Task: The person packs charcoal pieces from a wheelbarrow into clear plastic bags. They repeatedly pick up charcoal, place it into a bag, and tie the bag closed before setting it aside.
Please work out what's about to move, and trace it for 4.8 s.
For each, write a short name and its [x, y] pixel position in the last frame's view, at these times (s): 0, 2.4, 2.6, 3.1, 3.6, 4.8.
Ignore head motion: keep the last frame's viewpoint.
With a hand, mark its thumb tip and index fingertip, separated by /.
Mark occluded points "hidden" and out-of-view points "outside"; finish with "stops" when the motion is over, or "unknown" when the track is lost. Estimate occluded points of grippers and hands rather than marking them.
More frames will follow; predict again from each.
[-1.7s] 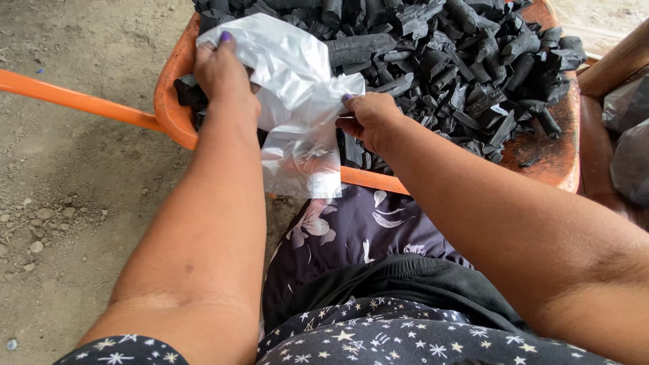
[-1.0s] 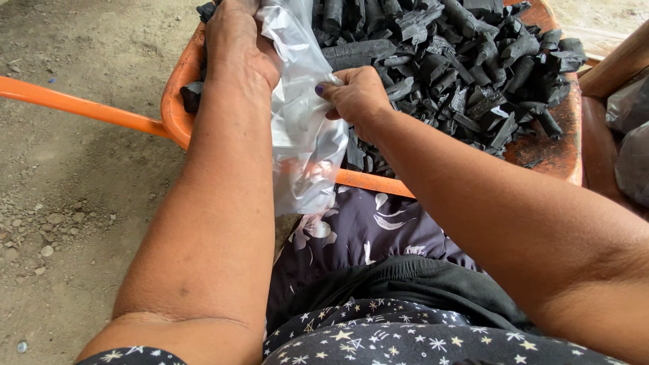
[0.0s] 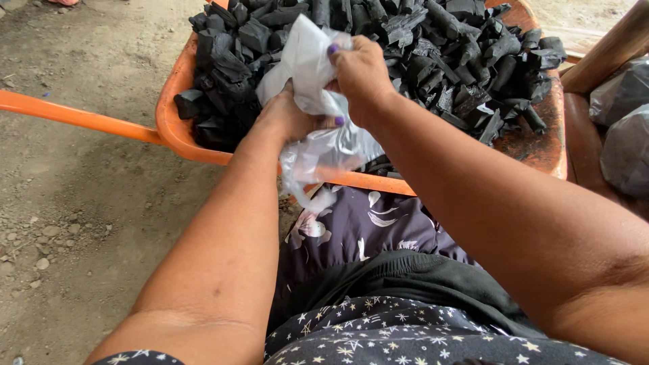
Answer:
clear plastic bag: [307, 76] outside outside [499, 135] [409, 97] [404, 116]
bunch of empty plastic bags: [327, 152] outside outside hidden hidden hidden
left hand: [335, 126]/[293, 85] outside outside [533, 72]/[526, 44] [387, 56]/[377, 38] [374, 84]/[355, 74]

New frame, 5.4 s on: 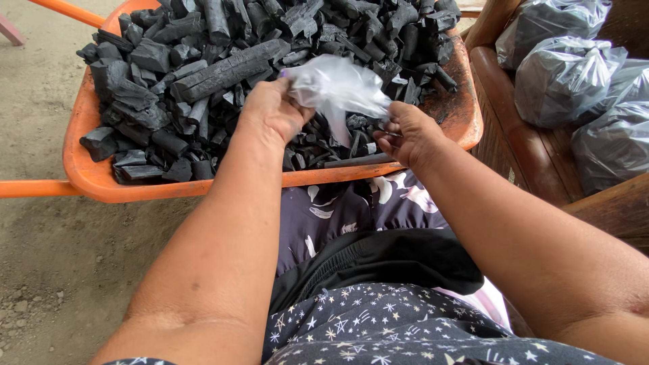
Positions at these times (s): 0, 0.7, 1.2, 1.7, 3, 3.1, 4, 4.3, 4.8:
clear plastic bag: [337, 89] [360, 103] [380, 70] [340, 94] [353, 95] [346, 97] [333, 86] [356, 86] [375, 96]
long charcoal stick: [284, 106] [284, 106] [284, 106] [284, 106] [284, 106] [284, 106] [273, 43] [340, 51] [376, 43]
small charcoal chunk: hidden [285, 161] [285, 161] [290, 156] [345, 133] [344, 135] hidden hidden hidden
left hand: [287, 71]/[298, 71] [336, 103]/[329, 69] [279, 96]/[262, 74] [285, 138]/[238, 125] [317, 68]/[317, 69] [273, 83]/[273, 70] [277, 8]/outside [342, 78]/[341, 46] [353, 90]/[360, 52]
right hand: [384, 107]/[388, 115] [398, 64]/[396, 62] [443, 69]/[438, 59] [362, 87]/[364, 49] [390, 56]/[377, 67] [384, 61]/[375, 67] [374, 32]/[367, 39] [383, 30]/[375, 38] [407, 13]/[405, 17]

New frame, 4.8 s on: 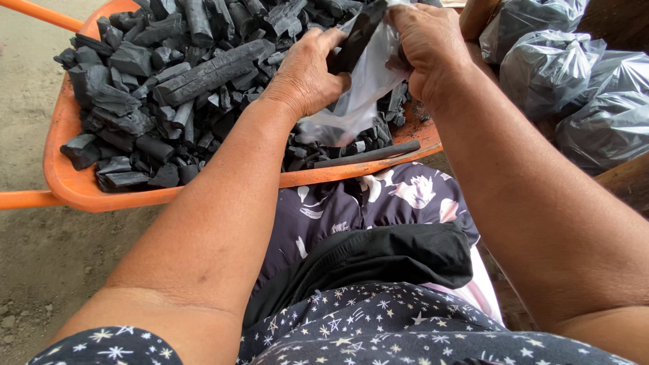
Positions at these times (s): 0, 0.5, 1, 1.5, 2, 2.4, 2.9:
clear plastic bag: [360, 91] [353, 89] [348, 83] [338, 68] [334, 63] [318, 71] [325, 72]
long charcoal stick: [359, 39] [348, 74] [339, 69] [321, 56] [324, 60] hidden hidden
left hand: [338, 86]/[344, 48] [322, 107]/[329, 85] [306, 87]/[305, 77] [297, 92]/[306, 38] [305, 95]/[307, 31] [338, 99]/[354, 89] [338, 103]/[345, 93]
right hand: [388, 9]/[386, 13] [388, 22]/[387, 29] [403, 22]/[404, 22] [396, 3]/[393, 7] outside/[378, 17] [366, 28]/[358, 37] [369, 31]/[357, 32]

